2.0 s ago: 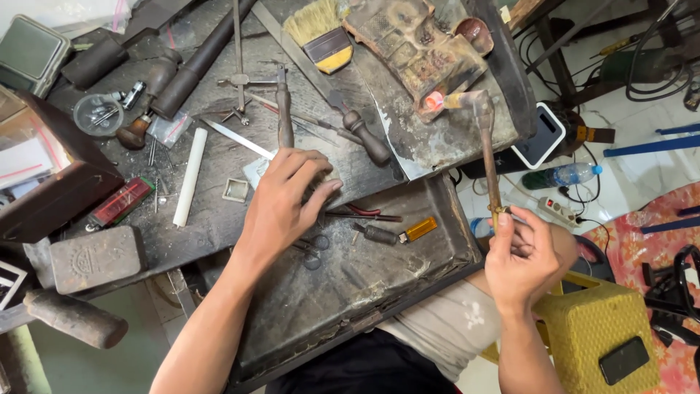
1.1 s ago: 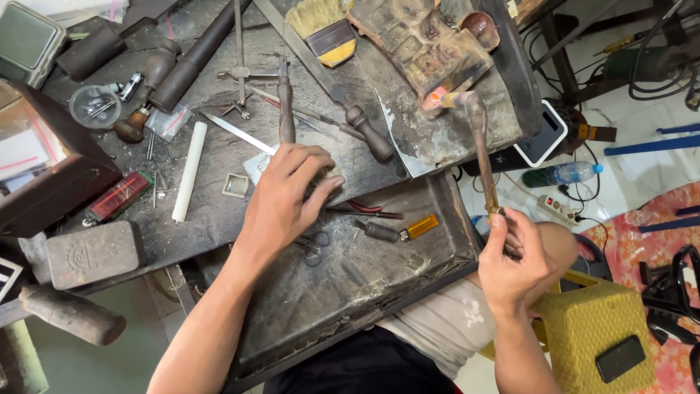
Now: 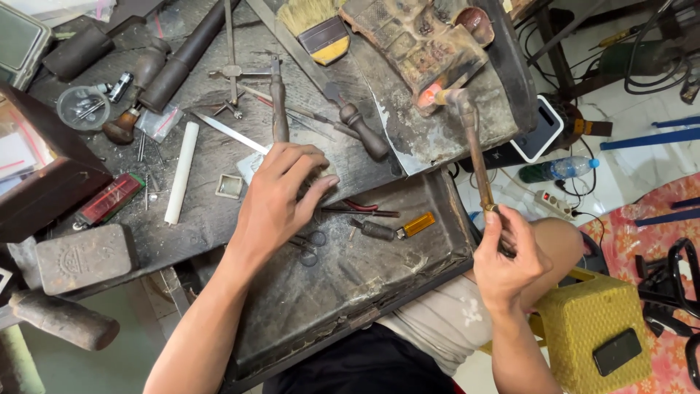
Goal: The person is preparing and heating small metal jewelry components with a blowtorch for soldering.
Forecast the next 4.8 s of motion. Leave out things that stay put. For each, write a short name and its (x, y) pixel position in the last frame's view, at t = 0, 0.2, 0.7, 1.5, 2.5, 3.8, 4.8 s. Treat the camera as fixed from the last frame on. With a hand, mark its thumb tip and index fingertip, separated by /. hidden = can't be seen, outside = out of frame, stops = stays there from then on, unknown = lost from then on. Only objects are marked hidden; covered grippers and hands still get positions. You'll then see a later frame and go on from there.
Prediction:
brass blowtorch: (478, 163) (479, 162) (473, 163) (474, 164) (475, 162) (480, 163) (534, 46)
right hand: (497, 211)/(503, 209) (497, 211)/(502, 210) (493, 210)/(498, 210) (492, 211)/(498, 210) (493, 211)/(499, 209) (498, 213)/(503, 209) (559, 82)/(558, 74)

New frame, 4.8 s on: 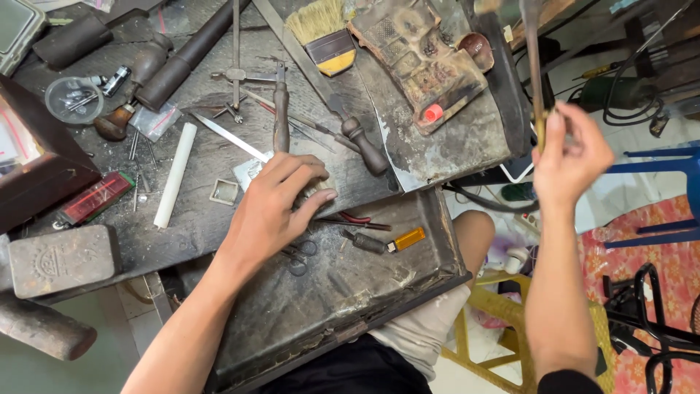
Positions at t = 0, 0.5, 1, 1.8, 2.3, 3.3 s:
brass blowtorch: (535, 77) (494, 24) (506, 30) stops
steel tweezers: (232, 138) (232, 138) (232, 138) (377, 135) (466, 133) (464, 129)
right hand: (556, 114)/(555, 106) (504, 37)/(519, 22) (380, 97)/(372, 89) (223, 141)/(219, 123) (457, 136)/(455, 130) (454, 125)/(463, 127)

